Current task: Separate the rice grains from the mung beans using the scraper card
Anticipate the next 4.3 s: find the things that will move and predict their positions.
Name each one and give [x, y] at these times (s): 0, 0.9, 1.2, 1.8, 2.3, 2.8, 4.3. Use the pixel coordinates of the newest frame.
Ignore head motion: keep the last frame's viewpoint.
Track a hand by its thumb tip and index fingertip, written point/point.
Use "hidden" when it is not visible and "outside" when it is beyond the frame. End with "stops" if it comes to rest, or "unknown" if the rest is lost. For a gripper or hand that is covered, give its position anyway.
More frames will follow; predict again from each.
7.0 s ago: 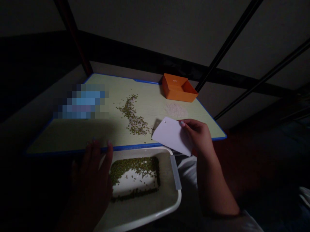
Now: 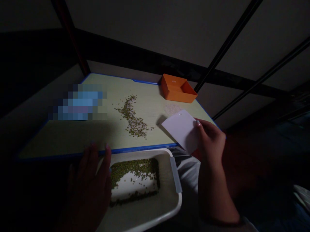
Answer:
white scraper card: [183, 130] [166, 132] [171, 126] [158, 119] [159, 132] [167, 143] [169, 135]
right hand: [196, 123]/[193, 121] [179, 148]/[170, 136] [183, 139]/[173, 130] [171, 126]/[162, 122] [174, 137]/[165, 133] [188, 154]/[177, 148] [185, 147]/[176, 139]

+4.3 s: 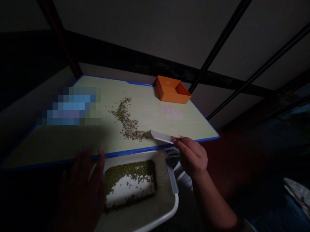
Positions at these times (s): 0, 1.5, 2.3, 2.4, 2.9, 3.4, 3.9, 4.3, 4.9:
white scraper card: [163, 137] [173, 134] [170, 139] [169, 140] [171, 137] [171, 135] [167, 133] [170, 137] [170, 139]
right hand: [180, 148]/[171, 141] [182, 123]/[181, 122] [179, 128]/[177, 127] [178, 128]/[176, 127] [180, 126]/[178, 126] [180, 125]/[178, 125] [176, 122]/[174, 122] [178, 125]/[177, 125] [179, 128]/[177, 128]

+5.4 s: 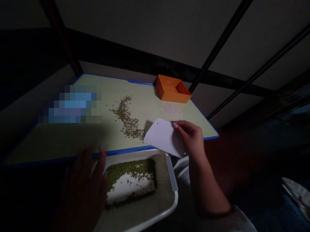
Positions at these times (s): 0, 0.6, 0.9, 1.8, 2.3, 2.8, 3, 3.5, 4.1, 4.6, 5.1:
white scraper card: [165, 137] [163, 133] [163, 132] [157, 133] [157, 134] [159, 132] [163, 133] [161, 133] [156, 137] [158, 133] [153, 135]
right hand: [173, 125]/[171, 125] [172, 123]/[171, 122] [171, 121]/[169, 121] [166, 121]/[162, 121] [166, 122]/[163, 122] [168, 120]/[165, 120] [171, 121]/[169, 121] [169, 121]/[166, 121] [165, 124]/[162, 123] [166, 121]/[164, 120] [161, 122]/[158, 122]

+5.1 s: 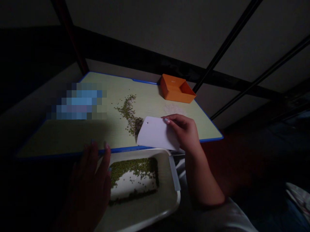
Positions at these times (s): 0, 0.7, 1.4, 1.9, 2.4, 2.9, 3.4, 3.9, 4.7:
white scraper card: [157, 133] [178, 135] [167, 142] [170, 145] [164, 147] [167, 143] [162, 143] [163, 122] [167, 141]
right hand: [165, 121]/[162, 121] [195, 141]/[192, 137] [184, 152]/[177, 142] [187, 157]/[183, 147] [183, 163]/[174, 155] [185, 158]/[177, 151] [180, 156]/[170, 151] [174, 132]/[167, 126] [184, 152]/[179, 147]

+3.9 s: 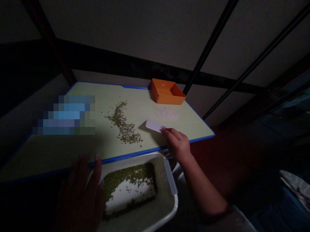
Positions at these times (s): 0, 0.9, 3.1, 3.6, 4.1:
white scraper card: [155, 126] [160, 146] [160, 153] [157, 148] [157, 141]
right hand: [166, 136]/[159, 131] [176, 155]/[171, 151] [177, 167]/[169, 159] [171, 161]/[165, 157] [172, 150]/[165, 146]

